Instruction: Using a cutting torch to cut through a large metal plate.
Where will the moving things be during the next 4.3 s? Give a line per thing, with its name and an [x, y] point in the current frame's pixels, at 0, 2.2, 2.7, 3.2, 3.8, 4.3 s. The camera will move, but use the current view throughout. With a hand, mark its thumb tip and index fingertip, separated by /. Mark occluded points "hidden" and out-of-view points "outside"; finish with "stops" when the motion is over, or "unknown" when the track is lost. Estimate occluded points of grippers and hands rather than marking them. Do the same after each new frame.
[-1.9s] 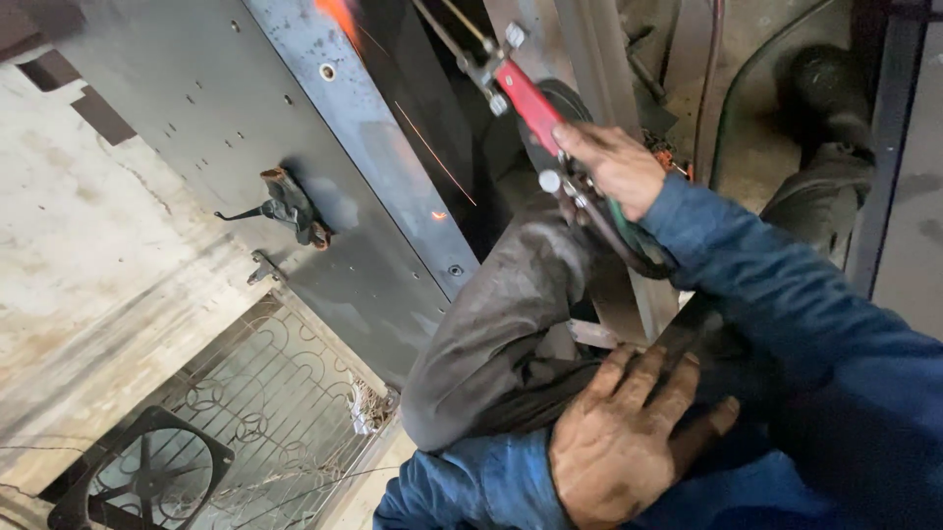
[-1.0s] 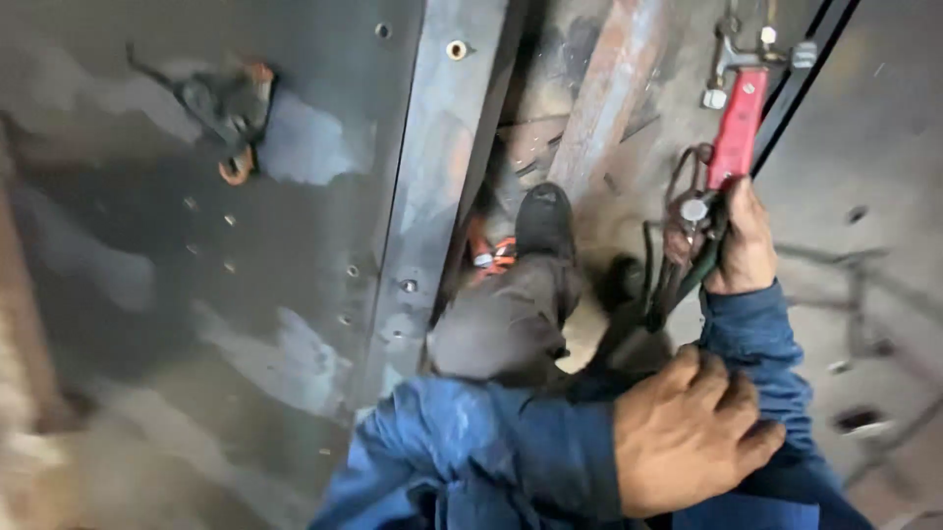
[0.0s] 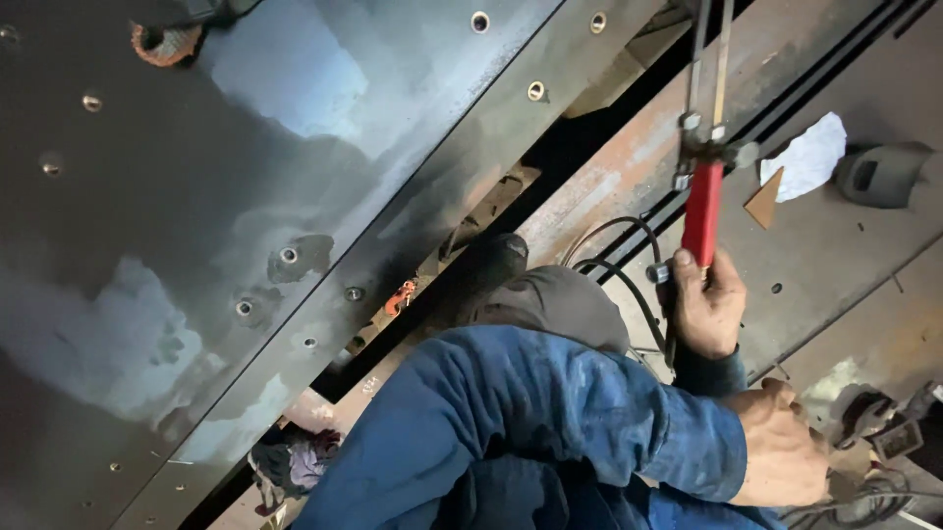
red-handled cutting torch: [703, 206] hidden hidden hidden outside outside

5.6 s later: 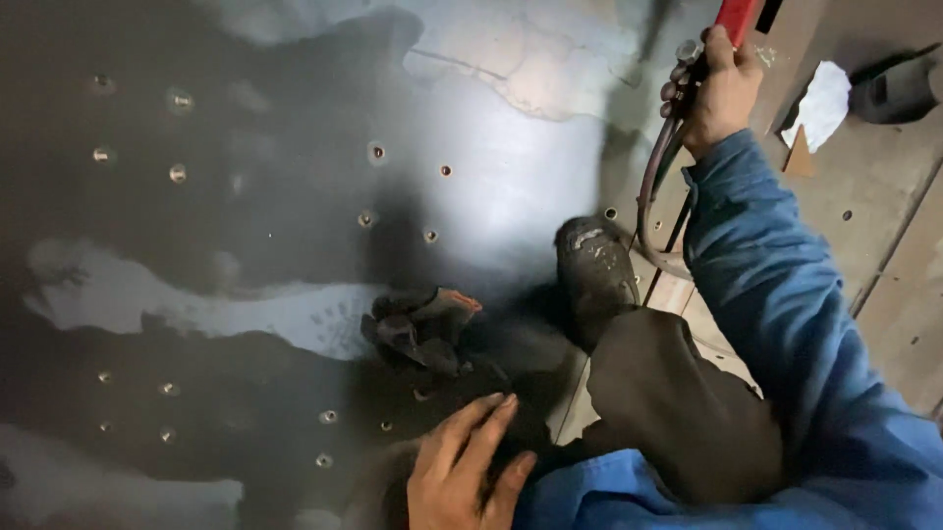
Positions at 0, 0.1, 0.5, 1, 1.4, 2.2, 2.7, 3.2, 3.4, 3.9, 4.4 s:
red-handled cutting torch: [732, 21] [718, 10] outside outside outside outside outside outside outside [653, 0] [628, 45]
left hand: [532, 461]/[515, 408] [541, 458]/[526, 405] [535, 433]/[518, 385] [523, 417]/[505, 374] [532, 407]/[515, 370] [548, 441]/[539, 400] [546, 423]/[537, 387] [557, 427]/[542, 383] [557, 434]/[540, 391] [558, 449]/[543, 405] [561, 455]/[549, 407]
right hand: [719, 36]/[705, 46] [707, 24]/[693, 31] outside outside outside outside outside outside [630, 18]/[614, 28] [656, 35]/[640, 43] [640, 87]/[626, 94]

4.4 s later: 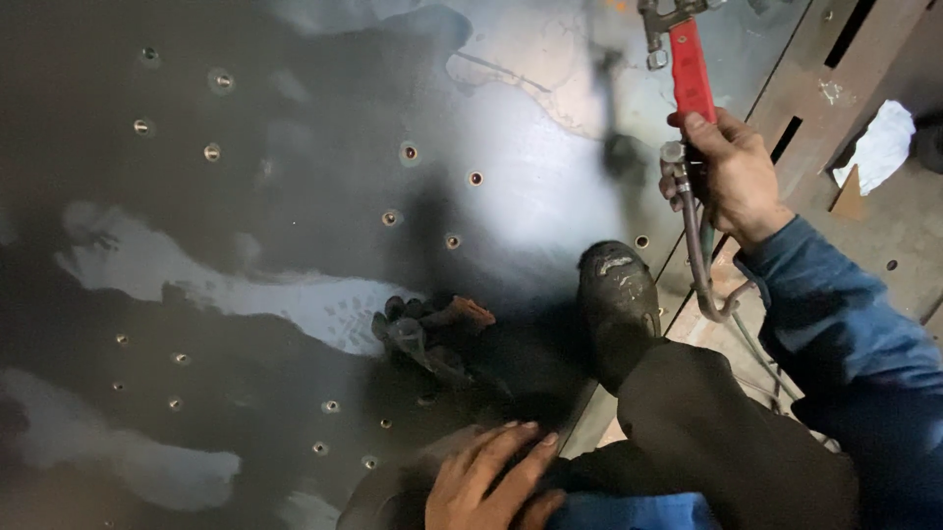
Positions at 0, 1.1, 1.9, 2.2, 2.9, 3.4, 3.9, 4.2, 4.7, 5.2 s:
red-handled cutting torch: [690, 69] [730, 41] [824, 49] [782, 52] [836, 56] [796, 79] [726, 91] [723, 120] [775, 178] [772, 199]
left hand: [561, 495]/[555, 443] [560, 497]/[555, 446] [560, 502]/[554, 451] [559, 500]/[554, 447] [562, 505]/[554, 453] [565, 507]/[560, 455] [571, 508]/[562, 457] stops
right hand: [696, 115]/[679, 120] [729, 55]/[711, 58] [821, 63]/[795, 66] [809, 17]/[789, 34] [842, 59]/[815, 66] [795, 103]/[770, 109] [728, 125]/[710, 129] [727, 165]/[708, 163] [769, 220]/[752, 218] [769, 244]/[746, 237]

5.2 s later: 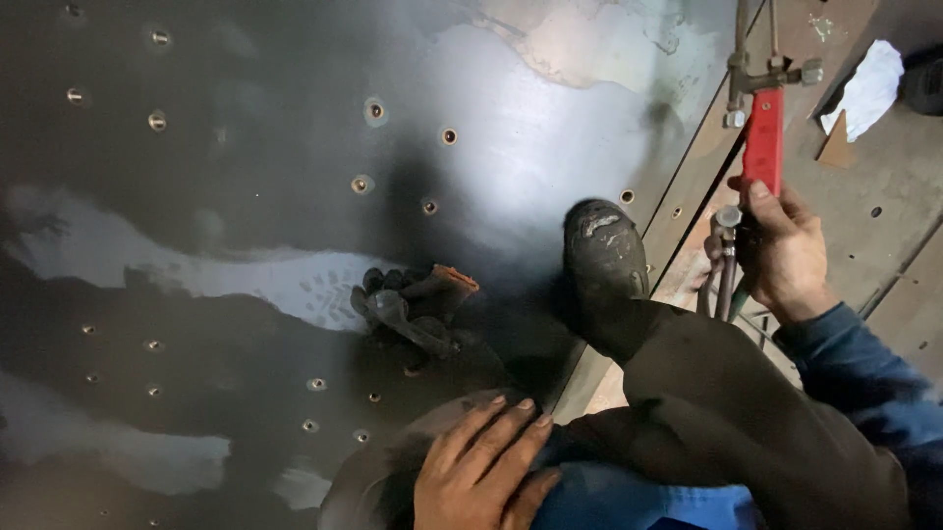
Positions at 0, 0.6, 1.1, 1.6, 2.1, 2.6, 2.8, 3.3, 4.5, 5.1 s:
red-handled cutting torch: [763, 135] [788, 59] [825, 9] [652, 129] [441, 118] [364, 83] [346, 113] [374, 81] [434, 114] [431, 181]
left hand: [558, 475]/[548, 424] [553, 469]/[546, 415] [554, 458]/[544, 407] [560, 471]/[545, 418] [523, 493]/[528, 453] [524, 496]/[534, 463] [522, 497]/[535, 463] [512, 502]/[522, 470] [521, 506]/[531, 471] [520, 511]/[528, 477]
right hand: [759, 185]/[735, 180] [783, 106]/[760, 100] [821, 28]/[798, 26] [661, 181]/[652, 170] [474, 164]/[471, 147] [372, 106]/[373, 101] [374, 144]/[369, 139] [398, 113]/[395, 110] [466, 157]/[460, 155] [465, 216]/[459, 206]

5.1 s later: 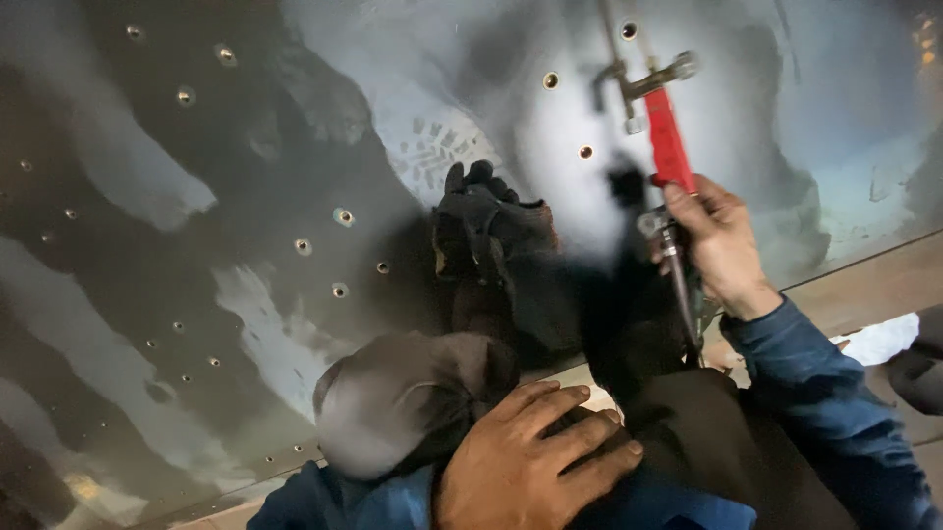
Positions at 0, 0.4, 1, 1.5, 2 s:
red-handled cutting torch: [667, 138] [818, 132] [680, 198] [810, 235] [832, 308]
left hand: [612, 471]/[634, 448] [613, 472]/[634, 441] [619, 471]/[641, 436] [485, 402]/[503, 295] [496, 259]/[499, 201]
right hand: [673, 193]/[660, 179] [798, 188]/[777, 176] [687, 253]/[675, 240] [789, 295]/[791, 261] [806, 350]/[795, 327]

